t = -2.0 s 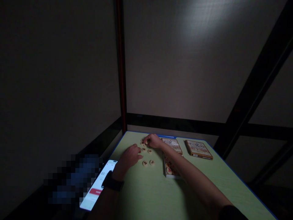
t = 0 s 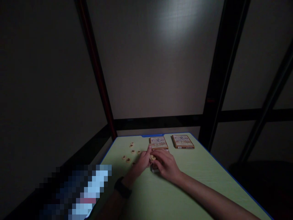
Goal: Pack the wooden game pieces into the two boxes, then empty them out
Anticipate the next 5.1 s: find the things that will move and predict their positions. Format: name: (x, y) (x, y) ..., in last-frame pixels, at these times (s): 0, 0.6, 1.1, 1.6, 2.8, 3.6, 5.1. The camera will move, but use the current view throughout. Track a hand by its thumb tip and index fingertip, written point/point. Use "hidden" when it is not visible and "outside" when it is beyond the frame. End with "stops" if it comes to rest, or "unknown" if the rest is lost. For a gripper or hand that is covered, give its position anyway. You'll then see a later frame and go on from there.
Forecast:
round wooden chess piece: (152, 157) (157, 150) (156, 151) hidden hidden hidden hidden
round wooden chess piece: (162, 150) (165, 155) hidden hidden hidden (142, 173) (143, 173)
left hand: (154, 145)/(151, 159) (155, 148)/(157, 152) (155, 149)/(156, 153) (150, 144)/(152, 146) (131, 150)/(132, 152) (125, 160)/(129, 158) (125, 159)/(127, 158)
right hand: (153, 160)/(149, 155) (157, 152)/(156, 146) (156, 153)/(153, 148) (172, 158)/(167, 155) (170, 157)/(167, 153) (143, 179)/(140, 172) (141, 149)/(138, 151)

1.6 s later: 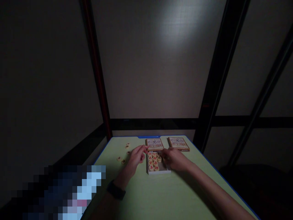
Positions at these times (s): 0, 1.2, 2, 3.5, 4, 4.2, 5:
left hand: (147, 145)/(149, 147) (127, 151)/(128, 153) (120, 161)/(124, 159) (121, 160)/(122, 159) (123, 163)/(125, 159) (125, 162)/(125, 160) (117, 159)/(122, 156)
right hand: (168, 159)/(163, 156) (167, 158)/(164, 155) (138, 181)/(135, 174) (138, 149)/(134, 151) (125, 148)/(126, 146) (128, 149)/(126, 148) (127, 145)/(125, 143)

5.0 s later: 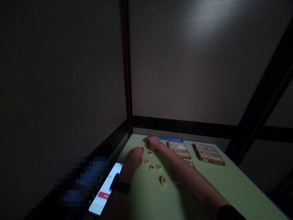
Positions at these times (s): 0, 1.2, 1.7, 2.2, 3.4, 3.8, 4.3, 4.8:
round wooden chess piece: (159, 167) (159, 167) hidden hidden (189, 162) (186, 161) (189, 166) (191, 163)
round wooden chess piece: hidden (149, 153) (162, 155) (182, 157) (181, 158) (179, 158) (183, 161) (181, 159)
left hand: (138, 157)/(143, 156) (148, 154)/(150, 154) (163, 158)/(165, 155) (182, 160)/(185, 155) (190, 167)/(181, 156) (188, 164)/(179, 155) (191, 168)/(183, 159) (190, 166)/(180, 158)
right hand: (147, 145)/(145, 142) (161, 168)/(156, 170) (180, 163)/(175, 161) (192, 158)/(188, 162) (190, 164)/(184, 166) (192, 162)/(186, 157) (190, 169)/(185, 163) (193, 166)/(190, 161)

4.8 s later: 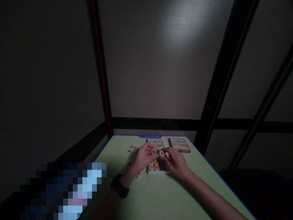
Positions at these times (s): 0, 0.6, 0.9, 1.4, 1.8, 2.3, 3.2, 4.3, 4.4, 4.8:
round wooden chess piece: (162, 153) (164, 151) (169, 147) (178, 171) (173, 178) (173, 178) (173, 178) hidden hidden hidden
round wooden chess piece: (129, 163) (129, 163) (129, 163) (129, 163) (129, 163) (129, 163) (129, 163) (129, 163) (130, 162) (133, 156)
round wooden chess piece: (153, 152) (149, 149) (143, 147) (128, 153) hidden hidden hidden hidden hidden hidden
left hand: (160, 157)/(153, 151) (158, 150)/(153, 148) (150, 143)/(145, 145) (126, 157)/(127, 156) (130, 159)/(129, 158) (130, 159)/(130, 158) (131, 163)/(134, 164) (125, 149)/(128, 148) (126, 149)/(129, 148) (133, 158)/(137, 156)
right hand: (163, 156)/(161, 153) (164, 153)/(164, 150) (166, 149)/(167, 147) (177, 172)/(175, 170) (180, 176)/(178, 174) (183, 180)/(178, 175) (182, 182)/(175, 182) (136, 151)/(131, 151) (136, 152)/(132, 152) (140, 153)/(137, 151)

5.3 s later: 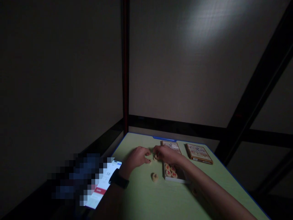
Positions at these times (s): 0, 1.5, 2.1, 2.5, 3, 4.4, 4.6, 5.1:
round wooden chess piece: (154, 177) (154, 177) (154, 171) (150, 158) (147, 156) (152, 153) stops
round wooden chess piece: (155, 156) (157, 150) (158, 155) (158, 158) (158, 162) hidden hidden hidden
left hand: (148, 163)/(150, 157) (153, 157)/(152, 157) (154, 180)/(156, 172) (150, 164)/(152, 160) (147, 160)/(148, 158) (154, 156)/(155, 153) (153, 156)/(155, 153) (151, 154)/(155, 152)
right hand: (160, 157)/(154, 154) (159, 152)/(154, 151) (158, 156)/(157, 155) (161, 160)/(154, 159) (161, 166)/(157, 165) (183, 170)/(180, 165) (184, 169)/(181, 165) (183, 168)/(180, 168)

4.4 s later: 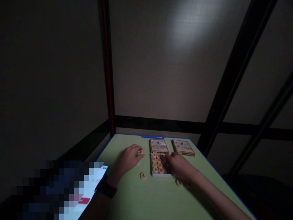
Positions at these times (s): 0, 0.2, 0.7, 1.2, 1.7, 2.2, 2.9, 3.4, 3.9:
round wooden chess piece: (140, 152) (140, 153) (139, 151) (139, 152) (140, 155) (145, 161) (131, 147) stops
left hand: (142, 155)/(142, 152) (140, 155)/(143, 152) (139, 154)/(142, 151) (138, 154)/(142, 152) (142, 161)/(142, 157) (144, 167)/(147, 162) (131, 150)/(134, 147) (128, 151)/(127, 150) (130, 149)/(133, 148)
right hand: (170, 164)/(167, 161) (171, 164)/(167, 160) (169, 162)/(167, 163) (170, 162)/(165, 161) (193, 189)/(186, 182) (190, 188)/(184, 185) (154, 179)/(152, 178) (137, 164)/(135, 163) (138, 163)/(137, 163)

